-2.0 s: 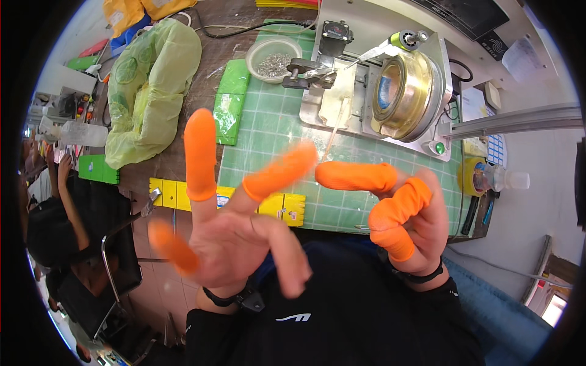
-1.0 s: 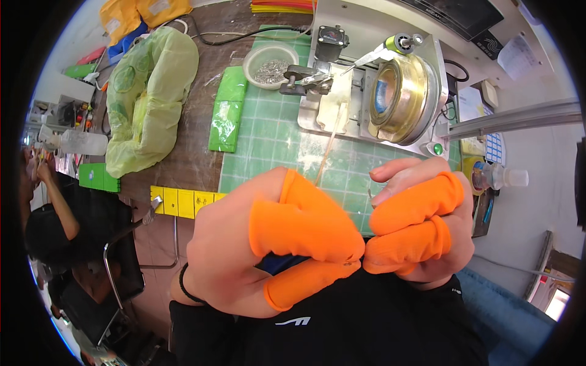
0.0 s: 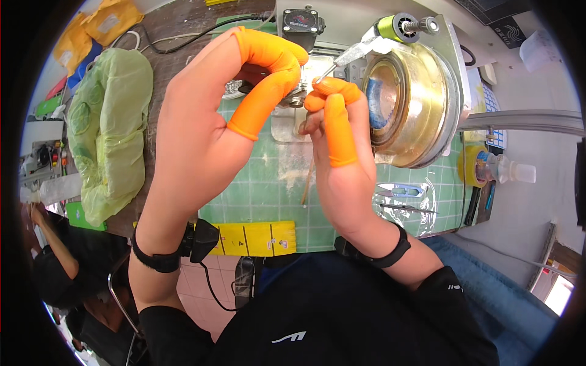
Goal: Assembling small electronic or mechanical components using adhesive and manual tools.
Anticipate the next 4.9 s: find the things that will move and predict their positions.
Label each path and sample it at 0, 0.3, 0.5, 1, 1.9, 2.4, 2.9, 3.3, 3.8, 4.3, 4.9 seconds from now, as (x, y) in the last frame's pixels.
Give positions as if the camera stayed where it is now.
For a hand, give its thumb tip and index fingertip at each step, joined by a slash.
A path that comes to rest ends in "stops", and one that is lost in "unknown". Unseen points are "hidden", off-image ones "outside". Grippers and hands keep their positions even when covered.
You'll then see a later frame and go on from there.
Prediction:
small metal fishing hook: (303, 75) (309, 85) (308, 87) (308, 82) (309, 90) (306, 87) (307, 83) hidden hidden hidden hidden
left hand: (281, 79)/(284, 70) (287, 86)/(288, 78) (285, 85)/(286, 76) (287, 89)/(289, 73) (275, 111)/(287, 96) (273, 111)/(291, 97) (275, 108)/(291, 97) (230, 133)/(234, 108) (262, 169)/(269, 126) (473, 251)/(496, 239) unknown
right hand: (338, 103)/(316, 82) (317, 99)/(313, 87) (312, 99)/(314, 88) (306, 96)/(316, 87) (307, 95)/(320, 84) (308, 97)/(317, 85) (342, 86)/(316, 75) (382, 201)/(351, 224) (458, 226)/(473, 218) unknown

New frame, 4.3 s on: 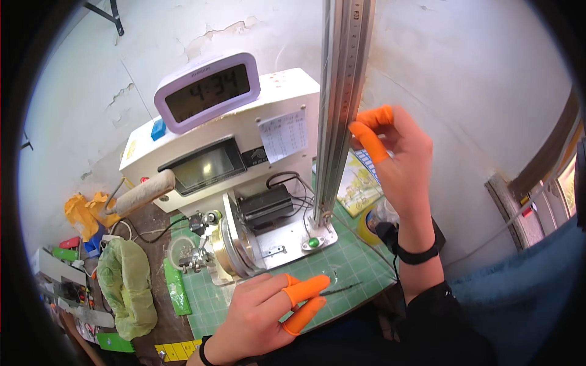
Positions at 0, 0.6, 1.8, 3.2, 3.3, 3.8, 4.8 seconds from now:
thin clear fishing line: (352, 126) (367, 178) (343, 205) (330, 158) (331, 161) (333, 188) hidden
left hand: (311, 301)/(319, 285) (321, 148)/(299, 123) (270, 249)/(273, 224) (322, 150)/(319, 144) (320, 157)/(318, 150) (317, 189)/(315, 180) (354, 237)/(346, 212)
right hand: (356, 128)/(369, 126) (376, 182)/(385, 172) (345, 202)/(359, 195) (362, 239)/(387, 228) (364, 239)/(388, 227) (378, 190)/(380, 154) (452, 121)/(428, 120)

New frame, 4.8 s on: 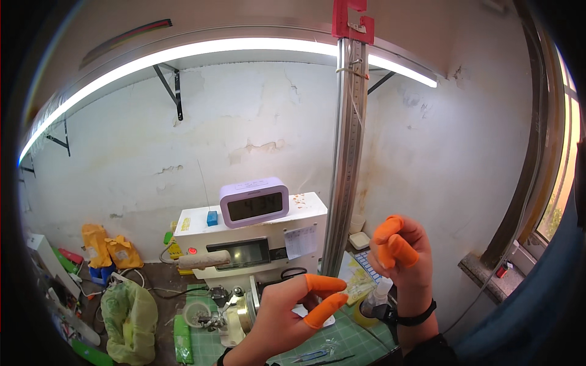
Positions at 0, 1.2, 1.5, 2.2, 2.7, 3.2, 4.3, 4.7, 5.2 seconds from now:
left hand: (341, 300)/(338, 288) (307, 290)/(307, 281) (308, 288)/(307, 276) (308, 290)/(306, 279) (288, 355)/(277, 318) outside (220, 323)/(221, 314) (191, 333)/(191, 325) (199, 337)/(200, 328)
right hand: (394, 234)/(381, 235) (377, 343)/(373, 327) (339, 324)/(343, 312) (343, 295)/(339, 303) outside outside (270, 316)/(267, 308) (290, 310)/(296, 304) (304, 309)/(308, 305)

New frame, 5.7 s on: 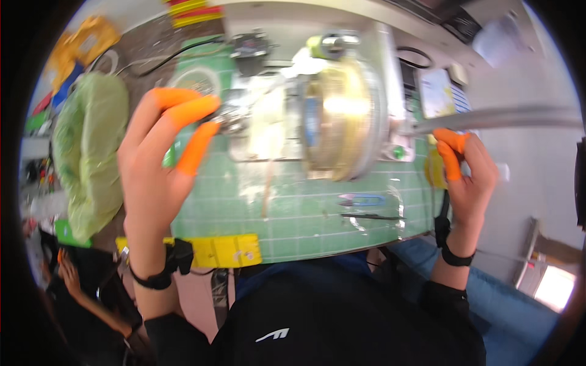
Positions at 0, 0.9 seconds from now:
right hand: (440, 146)/(447, 137) (433, 154)/(438, 152)

